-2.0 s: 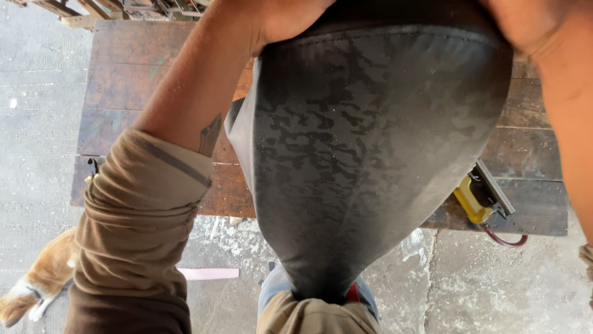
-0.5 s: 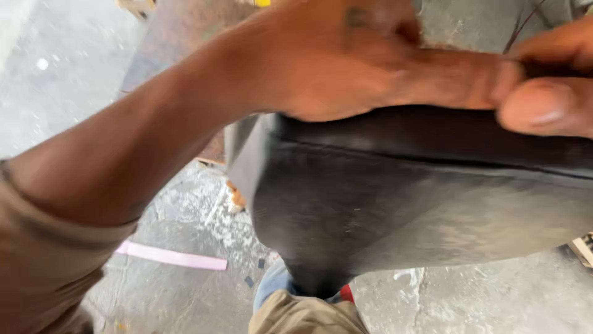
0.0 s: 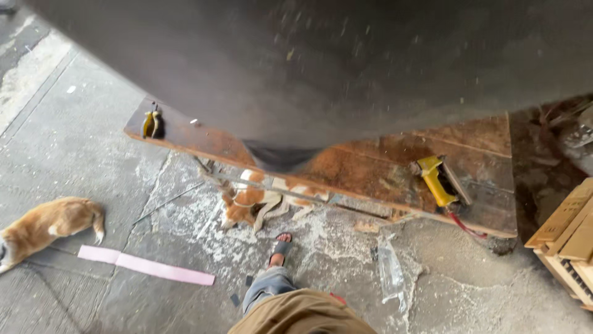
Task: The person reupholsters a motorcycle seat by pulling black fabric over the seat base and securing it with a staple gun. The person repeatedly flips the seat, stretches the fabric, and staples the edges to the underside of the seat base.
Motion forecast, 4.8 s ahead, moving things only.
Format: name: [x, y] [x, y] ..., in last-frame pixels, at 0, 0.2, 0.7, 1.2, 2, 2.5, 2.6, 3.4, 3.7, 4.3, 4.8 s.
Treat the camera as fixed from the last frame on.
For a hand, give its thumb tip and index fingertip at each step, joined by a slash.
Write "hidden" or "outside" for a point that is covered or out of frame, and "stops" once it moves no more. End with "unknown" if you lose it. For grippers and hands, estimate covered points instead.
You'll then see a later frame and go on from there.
motorcycle seat with black cover: [324, 60] [349, 5] [346, 70] [340, 118] [342, 125] [341, 129] [340, 131] stops
right hand: [443, 82]/[470, 49] [415, 36]/outside [354, 149]/[380, 131] [339, 213]/[352, 201] [361, 224]/[359, 209] [363, 219]/[359, 210] [359, 220]/[359, 210] [352, 217]/[360, 216] [360, 213]/[358, 207] [356, 220]/[354, 232] [426, 208]/[457, 183]

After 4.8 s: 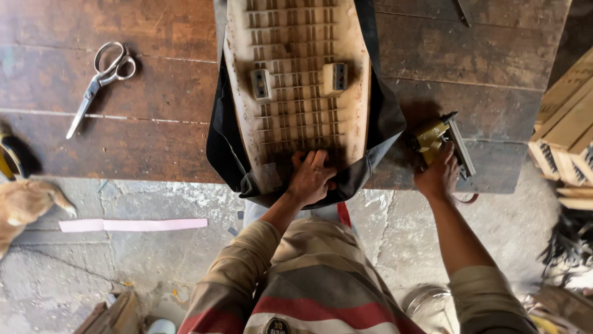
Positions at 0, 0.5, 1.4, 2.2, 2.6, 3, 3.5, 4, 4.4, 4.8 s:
motorcycle seat with black cover: [298, 72] [303, 79] [309, 82] [301, 89] [300, 90] [297, 83] [296, 80] [297, 80] [296, 82] [296, 77]
yellow pneumatic staple gun: [442, 144] [430, 189] [362, 206] [469, 165] [431, 142] [428, 161] stops
left hand: [333, 186]/[333, 179] [335, 189]/[337, 179] [340, 176]/[346, 175] [331, 189]/[329, 173] [276, 200]/[281, 194] [274, 208]/[279, 190] [278, 201]/[280, 194] [280, 198]/[280, 192] stops
right hand: [416, 165]/[461, 133] [417, 199]/[435, 202] [357, 204]/[372, 211] [456, 167]/[470, 160] [404, 149]/[435, 124] [302, 226]/[303, 219] [280, 210]/[275, 207] [279, 200]/[273, 204] [282, 200]/[271, 205] [307, 226]/[311, 220]

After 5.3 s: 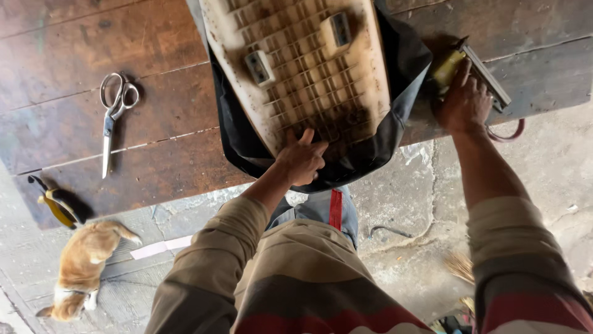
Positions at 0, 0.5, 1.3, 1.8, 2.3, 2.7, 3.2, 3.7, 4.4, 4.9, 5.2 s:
motorcycle seat with black cover: [301, 56] [307, 62] [306, 62] [300, 51] [296, 37] [292, 20] [292, 20] [292, 20] [292, 20] [296, 47] [311, 55]
yellow pneumatic staple gun: [468, 79] [374, 205] [348, 195] [446, 178] [430, 177] [493, 143] [530, 137] [542, 148] [587, 90] [436, 182] [366, 200]
left hand: [314, 179]/[314, 174] [319, 173]/[322, 170] [320, 176]/[332, 169] [323, 174]/[325, 163] [321, 174]/[320, 158] [465, 182]/[447, 181] [459, 234]/[464, 155] [518, 112]/[513, 84] [565, 97]/[576, 67] [307, 167]/[300, 157] [313, 182]/[308, 167]
right hand: [433, 93]/[472, 51] [366, 202]/[371, 192] [351, 188]/[356, 193] [447, 175]/[449, 176] [428, 182]/[427, 180] [507, 141]/[484, 141] [502, 126]/[472, 125] [506, 140]/[480, 144] [557, 123]/[551, 118] [433, 195]/[429, 183] [371, 202]/[374, 213]

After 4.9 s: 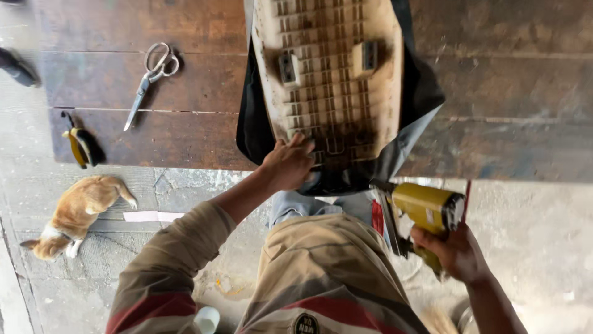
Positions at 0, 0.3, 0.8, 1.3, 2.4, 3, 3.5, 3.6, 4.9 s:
motorcycle seat with black cover: [329, 65] [341, 75] [343, 79] [347, 80] [315, 34] [300, 37] [353, 86] [341, 90] [333, 87]
yellow pneumatic staple gun: [422, 218] [354, 219] [327, 212] [331, 205] [499, 115] [499, 136] stops
left hand: [310, 176]/[305, 165] [312, 192]/[310, 177] [306, 190]/[314, 187] [309, 189]/[316, 184] [436, 14]/outside [292, 37]/[286, 25] [312, 60]/[301, 44] [305, 53]/[286, 29] [289, 70]/[270, 48]
right hand: [420, 234]/[420, 223] [360, 225]/[360, 237] [344, 211]/[345, 223] [347, 206]/[352, 218] [458, 133]/[492, 101] [466, 169]/[465, 152] [338, 162]/[335, 77] [322, 141]/[324, 55] [295, 125]/[297, 27]

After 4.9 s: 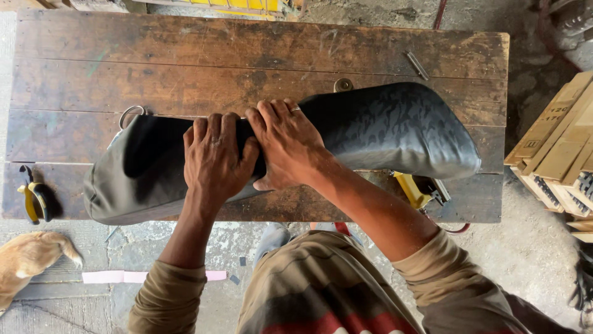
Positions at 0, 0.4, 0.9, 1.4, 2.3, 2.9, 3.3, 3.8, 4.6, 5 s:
motorcycle seat with black cover: [287, 150] [283, 150] [268, 160] [258, 166] [270, 154] [282, 157] [274, 145] [282, 147] [274, 164] [268, 165]
left hand: [249, 141]/[234, 123] [248, 146]/[218, 114] [233, 143]/[228, 128] [227, 137]/[222, 140] [240, 118]/[224, 110] [239, 133]/[222, 119] [234, 134]/[218, 117] [236, 129]/[223, 127] [238, 122]/[242, 127] [240, 123]/[242, 130]
right hand: [255, 183]/[255, 109] [265, 185]/[262, 111] [271, 140]/[271, 121] [260, 127]/[268, 119] [273, 190]/[276, 112] [260, 186]/[264, 107] [254, 191]/[255, 113] [261, 187]/[264, 109] [269, 185]/[276, 120] [261, 173]/[273, 125]

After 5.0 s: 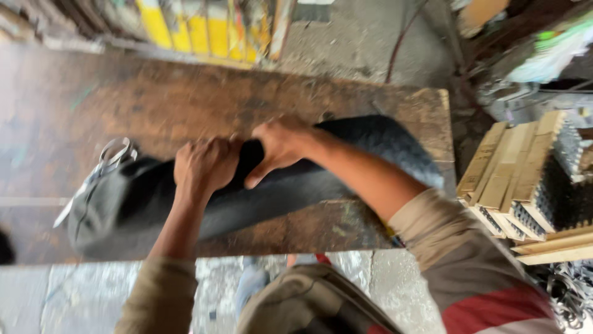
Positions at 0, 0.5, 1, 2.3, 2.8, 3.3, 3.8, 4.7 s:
motorcycle seat with black cover: [259, 186] [257, 190] [265, 193] [273, 185] [270, 185] [264, 181] [262, 185] [271, 183]
left hand: [233, 145]/[233, 153] [194, 157]/[181, 165] [171, 167]/[174, 153] [223, 165]/[210, 154] [217, 154]/[208, 156] [212, 139]/[197, 131] [230, 157]/[208, 151] [227, 140]/[214, 151]
right hand: [255, 191]/[264, 149] [254, 191]/[277, 152] [256, 192]/[276, 152] [251, 200]/[267, 157] [251, 204]/[265, 156] [246, 158]/[236, 116] [250, 157]/[256, 137] [247, 140]/[256, 126]

